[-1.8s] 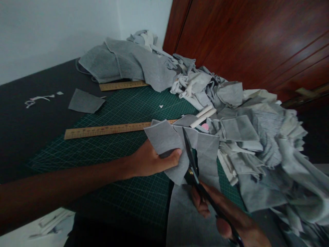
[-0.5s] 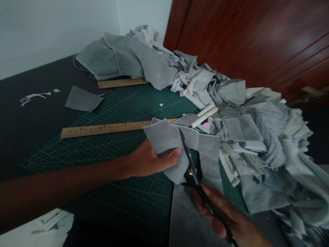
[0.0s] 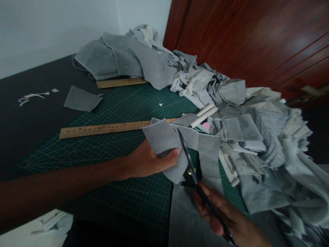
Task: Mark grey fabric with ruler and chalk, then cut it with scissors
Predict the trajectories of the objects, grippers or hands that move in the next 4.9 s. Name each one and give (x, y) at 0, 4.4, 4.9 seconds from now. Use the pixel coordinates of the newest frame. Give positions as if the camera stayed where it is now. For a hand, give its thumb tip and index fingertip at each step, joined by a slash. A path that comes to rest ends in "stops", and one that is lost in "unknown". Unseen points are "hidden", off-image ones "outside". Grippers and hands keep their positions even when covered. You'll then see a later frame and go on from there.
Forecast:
small curved grey fabric piece: (167, 146) (172, 155) (172, 155)
left hand: (180, 153)/(173, 154) (185, 160)/(176, 162) (186, 161)/(178, 159)

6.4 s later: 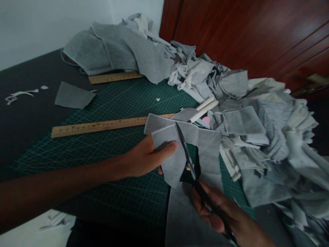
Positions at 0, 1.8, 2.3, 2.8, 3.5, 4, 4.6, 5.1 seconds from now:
black tailor scissors: (195, 180) (195, 180) hidden hidden (196, 172) (217, 162) (244, 149) (208, 155)
small curved grey fabric piece: (170, 154) (170, 157) (174, 167) (173, 167) (172, 167) (171, 142) (162, 164) (156, 157)
left hand: (179, 146)/(176, 151) (180, 151)/(174, 160) (186, 161)/(176, 169) (185, 159)/(176, 168) (181, 158)/(174, 167) (177, 127)/(185, 132) (185, 140)/(184, 148) (180, 139)/(178, 145)
right hand: (208, 213)/(189, 204) (206, 221)/(193, 206) unknown

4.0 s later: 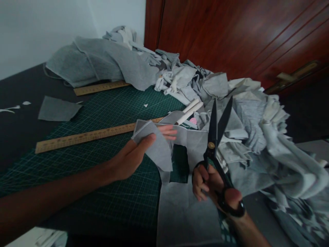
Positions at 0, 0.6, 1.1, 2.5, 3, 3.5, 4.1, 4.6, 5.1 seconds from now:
black tailor scissors: (202, 160) (224, 145) (196, 154) (184, 163) (184, 162) (185, 161) stops
small curved grey fabric piece: (157, 146) (150, 167) (144, 161) (149, 172) (150, 174) (148, 172) (148, 171) stops
left hand: (160, 132)/(170, 135) (170, 142)/(171, 150) (165, 142)/(164, 148) (170, 160)/(168, 161) (169, 157)/(169, 164) (165, 155)/(165, 160) (162, 153)/(163, 156) (163, 153)/(162, 158) unknown

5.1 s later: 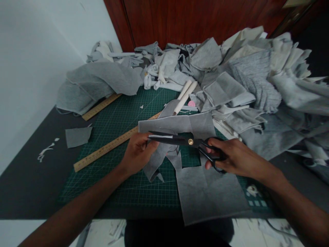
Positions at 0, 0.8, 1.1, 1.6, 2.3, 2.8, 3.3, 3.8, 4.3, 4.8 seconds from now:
black tailor scissors: (191, 143) (193, 142) (193, 143) (191, 145) (192, 139) (195, 131) (193, 131) (196, 121) stops
small curved grey fabric piece: (155, 161) (155, 158) (154, 159) (155, 161) (156, 159) (156, 157) (150, 159) (151, 146) (127, 121) (115, 117)
right hand: (214, 159)/(212, 157) (216, 158)/(212, 157) (217, 160)/(214, 160) (209, 165)/(216, 164) (212, 159)/(209, 160) (204, 155)/(212, 152) (205, 152)/(209, 150) (201, 145)/(209, 141) (203, 143)/(207, 138) (202, 141)/(206, 137)

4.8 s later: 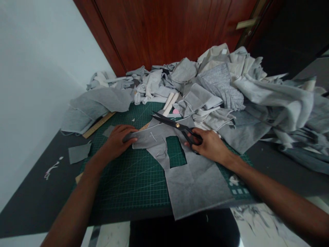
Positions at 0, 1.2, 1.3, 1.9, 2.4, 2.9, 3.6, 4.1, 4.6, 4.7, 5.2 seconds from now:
black tailor scissors: (178, 126) (178, 129) (177, 129) (190, 115) (190, 114) (184, 119) (185, 119) (185, 119) (183, 121) (184, 121) (216, 87)
small curved grey fabric piece: (109, 132) (113, 151) (109, 154) (109, 158) (109, 155) (108, 152) stops
large grey fabric with rectangular cutout: (186, 172) (186, 172) (186, 172) (186, 172) (186, 172) (186, 172) (175, 172) (176, 173) (175, 172) stops
left hand: (137, 138)/(137, 134) (120, 122)/(123, 133) (121, 126)/(123, 136) (112, 125)/(116, 119) (131, 131)/(137, 130) (166, 161)/(173, 153) (152, 148)/(158, 152) (151, 152)/(155, 146) (152, 144)/(152, 149) (136, 134)/(138, 137) (138, 135)/(141, 126)
right hand: (186, 143)/(190, 139) (186, 144)/(189, 142) (187, 144)/(190, 141) (197, 132)/(200, 127) (192, 134)/(197, 126) (191, 138)/(194, 130) (191, 137)/(195, 130) (191, 137)/(195, 130) (190, 138)/(194, 132) (191, 138)/(194, 131) (212, 112)/(222, 102)

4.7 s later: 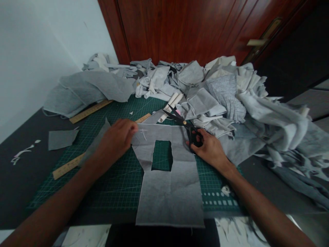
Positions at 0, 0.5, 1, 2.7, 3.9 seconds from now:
black tailor scissors: (186, 123) (226, 95) (240, 92) (241, 96) (241, 96)
large grey fabric with rectangular cutout: (169, 175) (167, 176) (169, 176) (148, 179) (167, 162)
left hand: (133, 128)/(135, 132) (135, 130)/(140, 121) (140, 134)/(144, 126) unknown
right hand: (189, 142)/(193, 136) (217, 120)/(227, 111) (234, 109)/(233, 102) (175, 160)/(178, 158) (172, 134)/(171, 125)

